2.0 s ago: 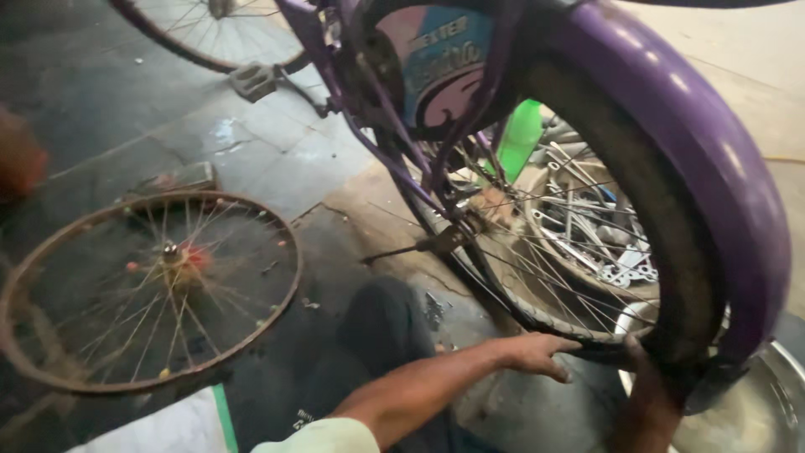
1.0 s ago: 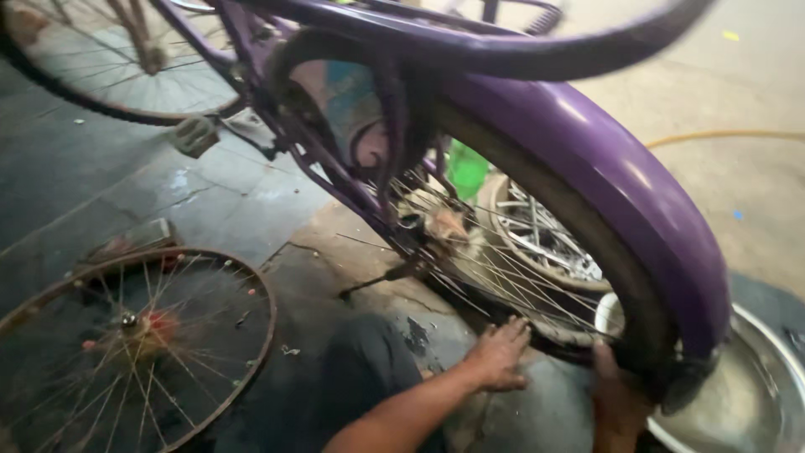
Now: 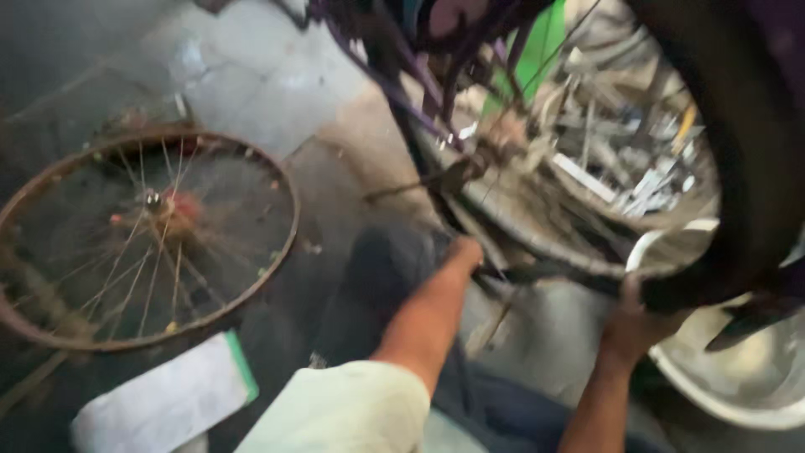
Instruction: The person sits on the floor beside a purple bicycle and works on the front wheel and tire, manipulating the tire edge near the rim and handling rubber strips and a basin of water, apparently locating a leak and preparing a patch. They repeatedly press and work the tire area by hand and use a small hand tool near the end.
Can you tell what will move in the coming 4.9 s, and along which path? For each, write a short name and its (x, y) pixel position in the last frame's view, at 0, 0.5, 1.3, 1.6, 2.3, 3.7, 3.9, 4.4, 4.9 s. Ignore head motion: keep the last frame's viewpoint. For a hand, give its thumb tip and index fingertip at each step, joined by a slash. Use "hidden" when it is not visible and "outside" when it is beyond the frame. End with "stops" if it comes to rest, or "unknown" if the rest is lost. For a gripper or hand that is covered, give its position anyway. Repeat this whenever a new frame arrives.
bicycle rear wheel with black tire: (553, 132) (573, 179) (568, 186) (560, 190) (508, 145) (485, 143) (486, 142) (483, 143) (499, 146)
black inner tube: (472, 252) (503, 260) (498, 235) (490, 238) (495, 236) (501, 243) (512, 256) (503, 250) (504, 232)
left hand: (489, 229)/(474, 235) (506, 239)/(496, 247) (542, 287)/(549, 252) (538, 286)/(545, 270) (547, 256)/(539, 245) (538, 292)/(539, 269) (551, 309)/(567, 281) (516, 296)/(505, 270) (552, 300)/(544, 277)
right hand: (633, 273)/(687, 273) (611, 271)/(661, 276) (603, 293)/(635, 285) (604, 299)/(636, 290) (592, 291)/(624, 280) (584, 283)/(599, 273) (582, 284)/(598, 273) (568, 268)/(581, 270) (610, 292)/(629, 284)

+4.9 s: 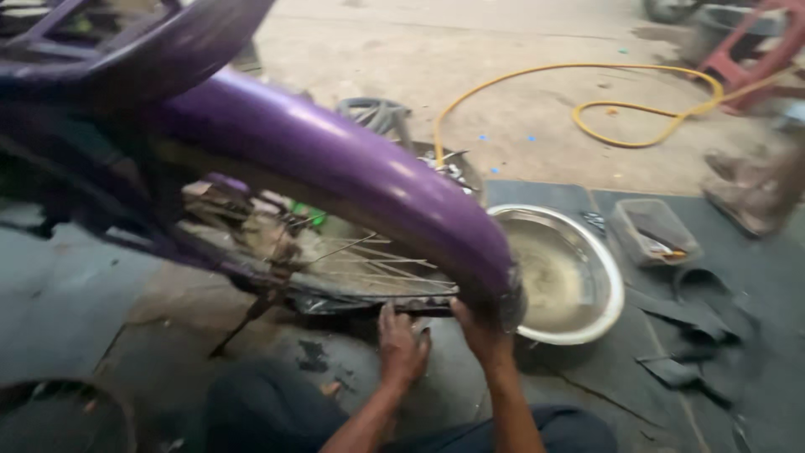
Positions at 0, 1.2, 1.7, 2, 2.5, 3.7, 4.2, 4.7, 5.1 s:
bicycle rear wheel with black tire: (308, 239) (327, 239) (339, 220) (340, 206) (343, 216) (337, 210) (370, 250) (377, 229) (355, 226)
black inner tube: (358, 305) (366, 309) (363, 310) (365, 304) (372, 315) (377, 316) (375, 322) (354, 314) (364, 310)
left hand: (428, 336)/(411, 321) (428, 327)/(407, 303) (431, 332)/(411, 315) (428, 327)/(412, 314) (429, 334)/(430, 303) (443, 335)/(432, 296) (448, 359)/(435, 316) (395, 342)/(376, 324) (432, 341)/(410, 317)
right hand: (455, 304)/(465, 289) (439, 298)/(453, 288) (441, 299)/(457, 285) (443, 295)/(467, 275) (453, 308)/(472, 275) (436, 289)/(454, 265) (453, 314)/(474, 287) (434, 310)/(440, 297) (459, 303)/(473, 291)

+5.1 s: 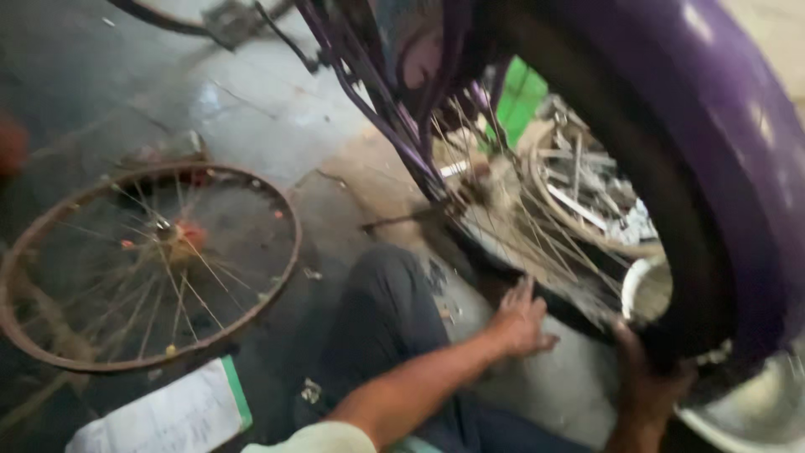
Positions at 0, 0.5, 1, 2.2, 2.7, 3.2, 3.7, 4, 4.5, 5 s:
bicycle rear wheel with black tire: (547, 189) (535, 175) (521, 178) (517, 186) (516, 188) (543, 212) (552, 221) (562, 226) (548, 218) (535, 173)
black inner tube: (503, 271) (498, 269) (490, 268) (501, 273) (494, 274) (473, 260) hidden hidden hidden hidden
left hand: (554, 339)/(543, 304) (543, 329)/(548, 295) (551, 336)/(559, 309) (547, 326)/(555, 300) (542, 320)/(549, 302) (514, 300)/(512, 296) (494, 272)/(495, 256) (517, 313)/(520, 303) (551, 340)/(557, 316) (623, 300)/(631, 257)
right hand: (621, 326)/(644, 324) (623, 305)/(665, 298) (599, 308)/(622, 307) (604, 319)/(619, 315) (592, 321)/(615, 314) (575, 318)/(586, 326) (577, 325)/(593, 308) (608, 346)/(641, 333) (608, 324)/(683, 348) (606, 319)/(651, 319)

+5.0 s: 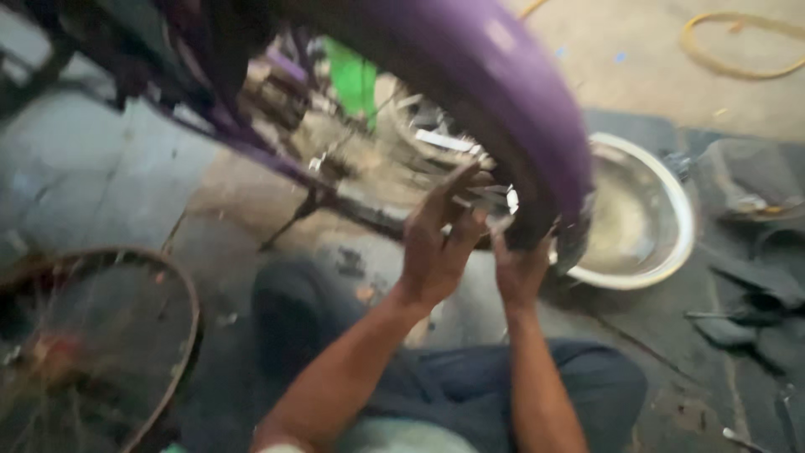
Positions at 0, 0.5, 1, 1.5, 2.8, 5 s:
bicycle rear wheel with black tire: (384, 126) (380, 137) (385, 133) (369, 133) (370, 135) (381, 145)
left hand: (477, 211)/(469, 171) (477, 143)/(493, 119) (504, 143)/(503, 122) (485, 213)/(469, 181) (469, 276)/(477, 244) unknown
right hand: (494, 229)/(527, 212) (487, 231)/(508, 224) (484, 223)/(491, 228) (495, 235)/(509, 193) (464, 241)/(467, 223) (473, 231)/(479, 223)

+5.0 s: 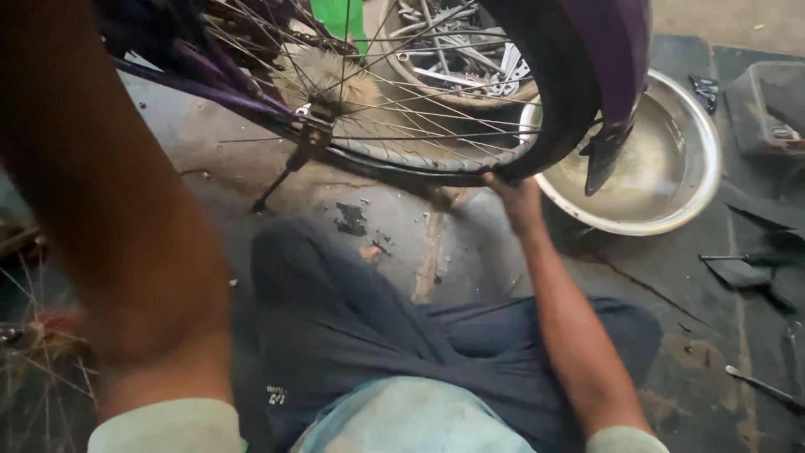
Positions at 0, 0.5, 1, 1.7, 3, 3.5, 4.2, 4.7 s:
bicycle rear wheel with black tire: (377, 82) (339, 80) (338, 51) (358, 44) (372, 68) (377, 64) (376, 56) (370, 42)
right hand: (483, 177)/(489, 168) (495, 178)/(510, 166) (510, 110)/(548, 115) (545, 105)/(553, 86) (495, 156)/(505, 140) (492, 166)/(505, 134) (517, 153)/(533, 136) (544, 111)/(558, 90)

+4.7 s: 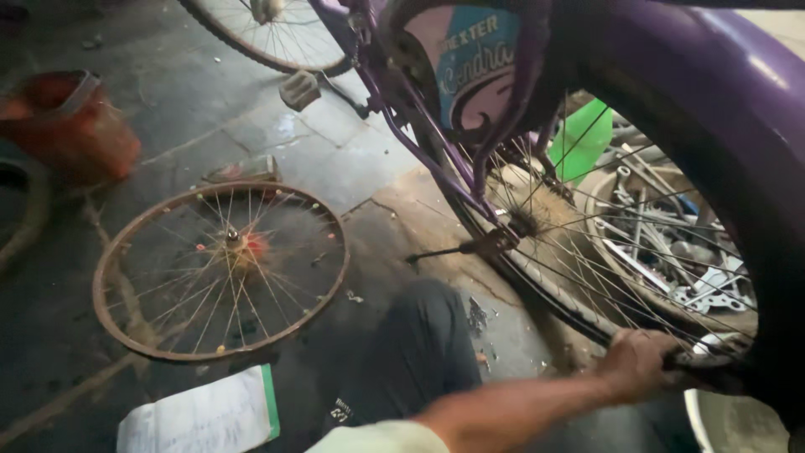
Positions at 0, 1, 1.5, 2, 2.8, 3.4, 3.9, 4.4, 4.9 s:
bicycle rear wheel with black tire: (585, 208) (591, 210) (590, 208) (600, 229) (680, 238) (606, 218) (600, 280) (604, 274) (604, 274)
left hand: (694, 383)/(686, 347) (688, 374)/(700, 354) (759, 370)/(760, 331) (660, 371)/(675, 349) (721, 381)/(735, 363) (754, 377)/(778, 350) (553, 345)/(572, 325) (533, 309)/(539, 300) (554, 340)/(556, 328)
right hand: (740, 362)/(767, 353) (641, 331)/(659, 332) (744, 355)/(760, 353) (646, 364)/(664, 357) (704, 369)/(749, 361) (692, 364)/(724, 361) (649, 378)/(675, 373) outside outside

